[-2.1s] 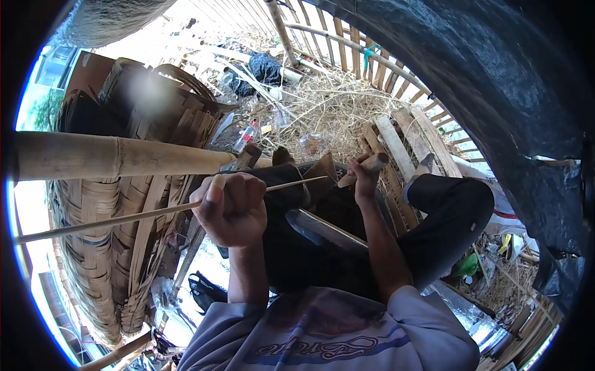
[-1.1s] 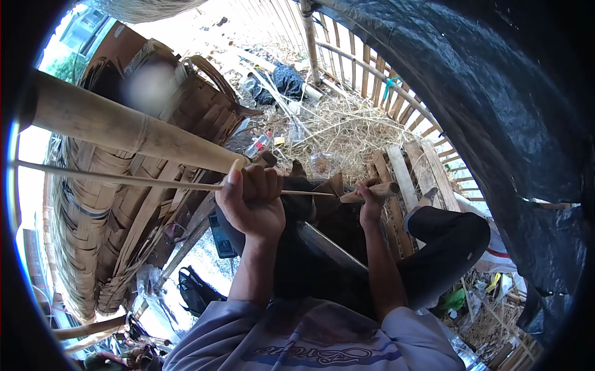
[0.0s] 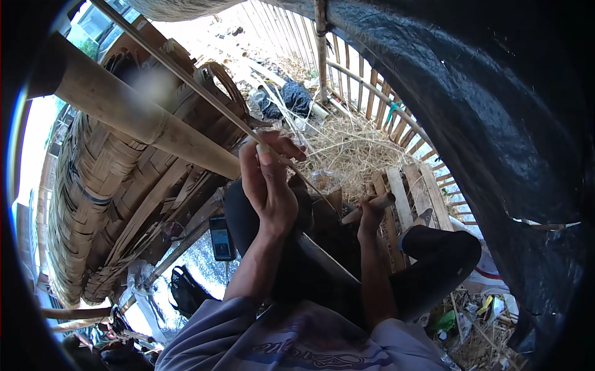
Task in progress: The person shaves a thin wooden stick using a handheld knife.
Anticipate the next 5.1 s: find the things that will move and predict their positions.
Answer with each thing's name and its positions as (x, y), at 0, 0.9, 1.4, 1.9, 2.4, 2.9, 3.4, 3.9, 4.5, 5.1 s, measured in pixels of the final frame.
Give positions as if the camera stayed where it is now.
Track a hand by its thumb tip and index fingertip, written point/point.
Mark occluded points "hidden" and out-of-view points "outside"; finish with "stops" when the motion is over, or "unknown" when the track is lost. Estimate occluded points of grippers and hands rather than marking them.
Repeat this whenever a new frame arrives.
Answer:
thin wooden stick: (228, 113) (221, 191) (227, 188) (221, 191) (221, 188) (226, 185) (225, 182) (230, 186) (234, 183) (232, 187)
knife with wooden handle: (365, 210) (372, 229) (357, 219) (364, 219) (366, 216) (361, 217) (370, 212) (372, 210) (362, 214) (366, 214)
left hand: (263, 154)/(275, 134) (218, 195)/(250, 200) (221, 195)/(254, 198) (215, 198)/(250, 199) (211, 196)/(247, 198) (217, 192)/(249, 198) (216, 189)/(252, 194) (219, 192)/(255, 197) stops
right hand: (360, 199)/(365, 200) (410, 238)/(408, 237) (352, 209)/(359, 213) (358, 210)/(364, 214) (367, 206)/(373, 209) (355, 207)/(360, 211) (370, 201)/(373, 206) (373, 199)/(377, 204) (354, 205)/(360, 208) (360, 205)/(366, 208)

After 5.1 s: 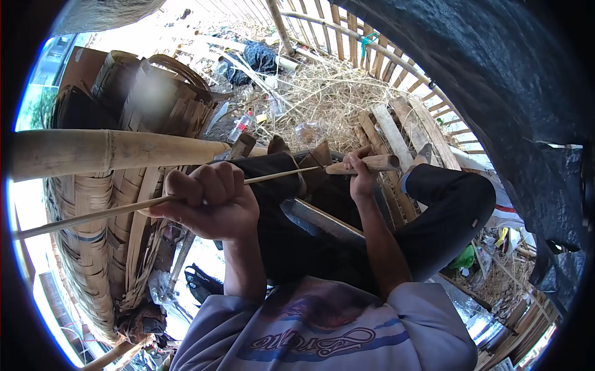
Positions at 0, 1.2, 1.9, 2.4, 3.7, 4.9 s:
thin wooden stick: (160, 200) (170, 194) (170, 207) (171, 206) (145, 219) (148, 223)
knife with wooden handle: (355, 166) (355, 165) (369, 173) (362, 162) (365, 206) (350, 173)
left hand: (146, 213)/(195, 202) (149, 208)/(204, 196) (151, 221)/(202, 216) (147, 218)/(203, 209) (153, 220)/(199, 211) (156, 217)/(204, 211)
right hand: (346, 157)/(354, 160) (358, 152)/(361, 155) (387, 160)/(387, 166) (359, 150)/(364, 153) (423, 209)/(419, 205) (341, 163)/(347, 166)

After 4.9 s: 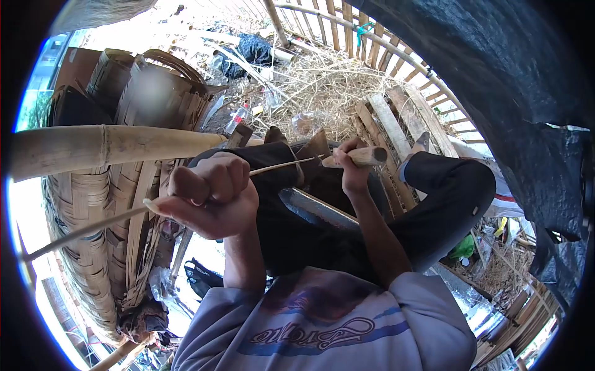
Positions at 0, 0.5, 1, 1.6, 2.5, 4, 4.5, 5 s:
thin wooden stick: (141, 210) (146, 211) (145, 206) (150, 207) (146, 199) (141, 189) (142, 184) (140, 184)
knife with wooden handle: (348, 159) (353, 153) (356, 154) (359, 146) (347, 153) (348, 153) (344, 158) (351, 151)
left hand: (149, 203)/(198, 196) (152, 209)/(200, 199) (153, 203)/(200, 196) (153, 200)/(202, 195) (151, 198)/(198, 194) (144, 182)/(190, 183) stops
right hand: (338, 149)/(344, 152) (347, 143)/(352, 149) (353, 143)/(359, 147) (358, 134)/(363, 139) (339, 145)/(344, 149) (345, 142)/(352, 143) (336, 149)/(342, 152) (345, 144)/(350, 145)

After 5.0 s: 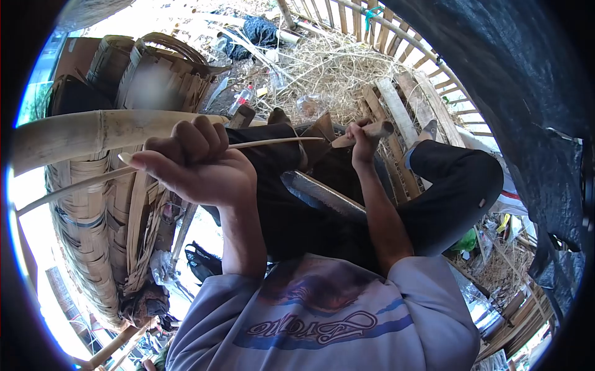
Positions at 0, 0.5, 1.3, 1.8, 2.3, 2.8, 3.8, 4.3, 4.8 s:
thin wooden stick: (127, 171) (128, 172) (129, 173) (128, 170) (127, 168) (128, 169) (212, 23) (262, 2) (268, 82)
knife with wooden handle: (357, 135) (359, 134) (356, 133) (351, 139) (351, 137) (355, 136) (354, 138) (419, 144) (429, 152)
right hand: (351, 128)/(356, 129) (360, 123)/(363, 126) (351, 122)/(358, 125) (343, 128)/(349, 132) (343, 126)/(348, 129) (345, 125)/(351, 130) (348, 124)/(353, 127) (427, 126)/(435, 132) (440, 136)/(449, 141)

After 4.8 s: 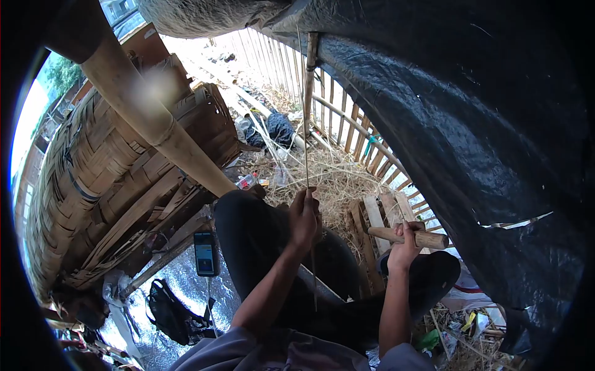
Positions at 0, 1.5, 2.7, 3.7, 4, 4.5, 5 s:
thin wooden stick: (307, 172) (315, 190) (322, 196) (306, 205) (317, 212) (314, 206) (311, 206)
knife with wooden handle: (398, 236) (367, 219) (346, 222) (325, 250) (334, 241) (337, 243) (369, 234)
left hand: (310, 193)/(317, 191) (311, 222)/(316, 218) (315, 225)/(321, 222) (313, 221)/(318, 227) (325, 229)/(329, 229) (322, 226)/(327, 225) (314, 235)/(319, 231)
right hand: (406, 225)/(411, 228) (385, 239)/(388, 229) (338, 248)/(344, 238) (320, 268)/(329, 266) (324, 254)/(328, 256) (325, 261)/(330, 259) (361, 224)/(366, 227)

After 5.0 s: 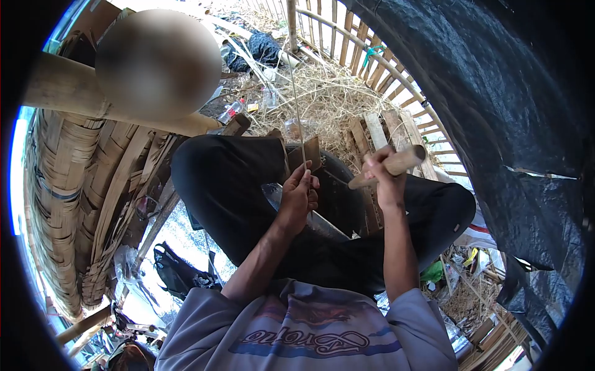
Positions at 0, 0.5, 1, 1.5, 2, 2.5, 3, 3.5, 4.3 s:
thin wooden stick: (301, 134) (314, 133) (314, 134) (304, 136) (317, 135) (324, 138) (323, 135) (316, 132) (307, 133)
knife with wooden handle: (379, 171) (363, 193) (358, 199) (339, 203) (348, 204) (344, 192) (350, 192) (347, 186) (374, 155)
left hand: (309, 172)/(314, 165) (312, 168)/(319, 166) (311, 169)/(312, 173) (303, 169)/(307, 171) (311, 171)/(314, 176) stops
right hand: (368, 158)/(375, 161) (376, 214)/(380, 205) (369, 245)/(371, 225) (334, 242)/(339, 232) (344, 253)/(350, 238) (333, 226)/(338, 216) (339, 224)/(346, 215) (337, 217)/(344, 208) (369, 139)/(372, 142)

